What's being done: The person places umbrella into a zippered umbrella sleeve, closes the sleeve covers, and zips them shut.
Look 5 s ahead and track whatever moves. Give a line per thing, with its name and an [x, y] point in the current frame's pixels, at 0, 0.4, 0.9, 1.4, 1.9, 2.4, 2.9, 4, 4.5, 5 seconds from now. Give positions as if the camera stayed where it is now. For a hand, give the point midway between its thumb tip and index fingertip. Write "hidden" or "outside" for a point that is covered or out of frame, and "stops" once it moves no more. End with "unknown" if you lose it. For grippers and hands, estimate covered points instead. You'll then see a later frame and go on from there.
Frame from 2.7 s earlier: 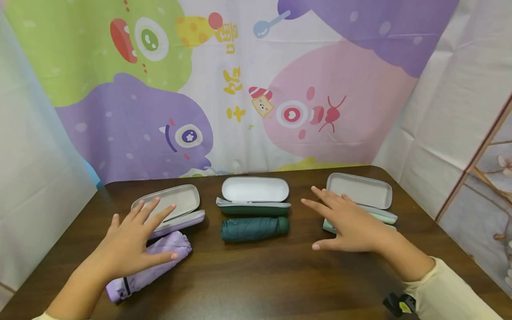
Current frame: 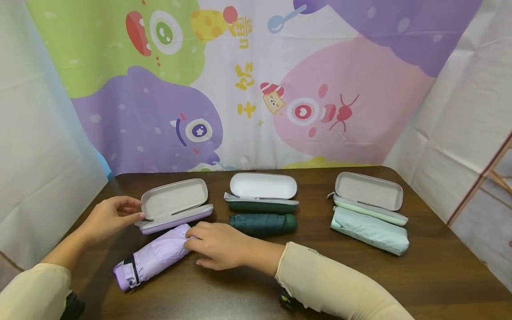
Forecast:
lavender folded umbrella: [155, 257] [155, 257] [155, 257] [154, 257] [167, 259] [174, 256] [177, 252] [180, 223] [179, 228] [179, 229]
left hand: [148, 207] [147, 195] [152, 195] [152, 194] [151, 196] stops
right hand: [193, 249] [177, 251] [166, 251] [172, 248] [185, 252] [192, 246] [195, 240] [200, 216] stops

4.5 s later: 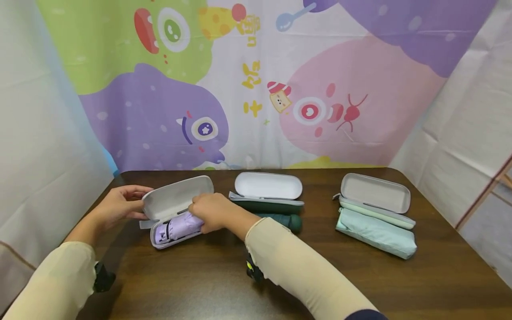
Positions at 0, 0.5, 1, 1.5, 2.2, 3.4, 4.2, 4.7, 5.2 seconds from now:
lavender zippered umbrella case: [181, 212] [181, 212] [181, 212] [181, 212] [181, 213] [183, 213] [184, 217] [185, 223] [186, 225]
left hand: [156, 196] [157, 196] [156, 197] [157, 197] [157, 197] [157, 199] [160, 206] [164, 211] [169, 223]
right hand: [201, 219] [201, 216] [201, 214] [202, 215] [202, 216] [209, 211] [208, 185] [209, 195] [212, 213]

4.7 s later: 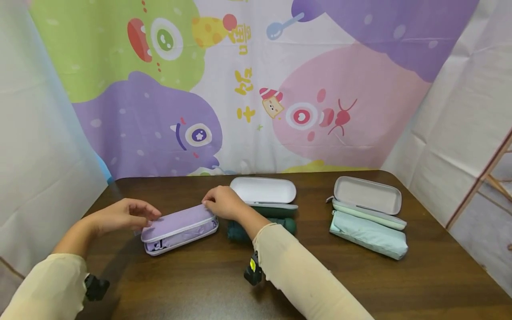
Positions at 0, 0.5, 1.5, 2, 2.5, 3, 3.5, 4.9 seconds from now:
lavender zippered umbrella case: [179, 228] [181, 230] [180, 231] [178, 228] [180, 221] [184, 217] [185, 215] [192, 212]
left hand: [158, 217] [163, 229] [157, 224] [160, 221] [163, 210] [161, 205] [170, 202] [177, 195]
right hand: [203, 200] [206, 218] [206, 220] [205, 223] [208, 222] [212, 217] [218, 207] [219, 192]

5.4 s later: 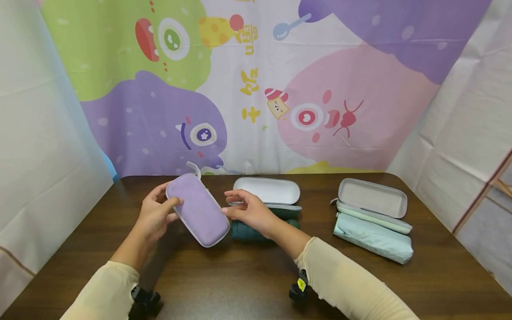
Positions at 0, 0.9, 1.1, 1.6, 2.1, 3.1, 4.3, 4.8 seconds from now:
lavender zippered umbrella case: [198, 211] [209, 212] [213, 206] [219, 194] [213, 195] [216, 198] [212, 199] [211, 198]
left hand: [183, 191] [192, 185] [195, 182] [205, 186] [202, 188] [204, 191] [201, 192] [200, 192]
right hand: [223, 200] [219, 217] [221, 213] [226, 201] [228, 192] [231, 180] [232, 183] [232, 185]

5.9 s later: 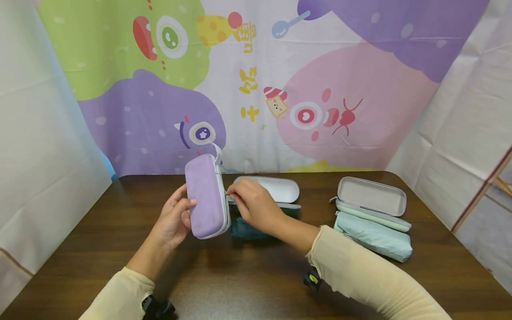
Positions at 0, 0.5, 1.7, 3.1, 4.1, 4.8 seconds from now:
lavender zippered umbrella case: [207, 196] [211, 201] [203, 195] [195, 189] [196, 187] [210, 189]
left hand: [196, 191] [201, 194] [191, 189] [185, 187] stops
right hand: [229, 193] [230, 191] [228, 198] [226, 206] [226, 207] [252, 183]

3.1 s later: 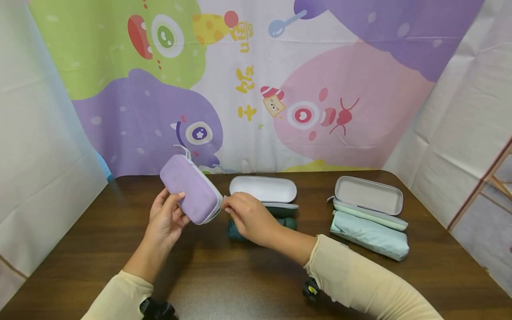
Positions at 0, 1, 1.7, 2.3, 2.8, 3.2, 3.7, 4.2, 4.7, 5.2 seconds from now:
lavender zippered umbrella case: [191, 189] [192, 188] [207, 189] [219, 188] [226, 205] [224, 218] [225, 225] [225, 231] [220, 232] [221, 229]
left hand: [182, 187] [183, 185] [182, 186] [173, 188] [197, 200] [214, 213] [217, 213] [213, 205] stops
right hand: [223, 206] [223, 208] [249, 183] [261, 170] [259, 169] [251, 173] [244, 175] [237, 177] stops

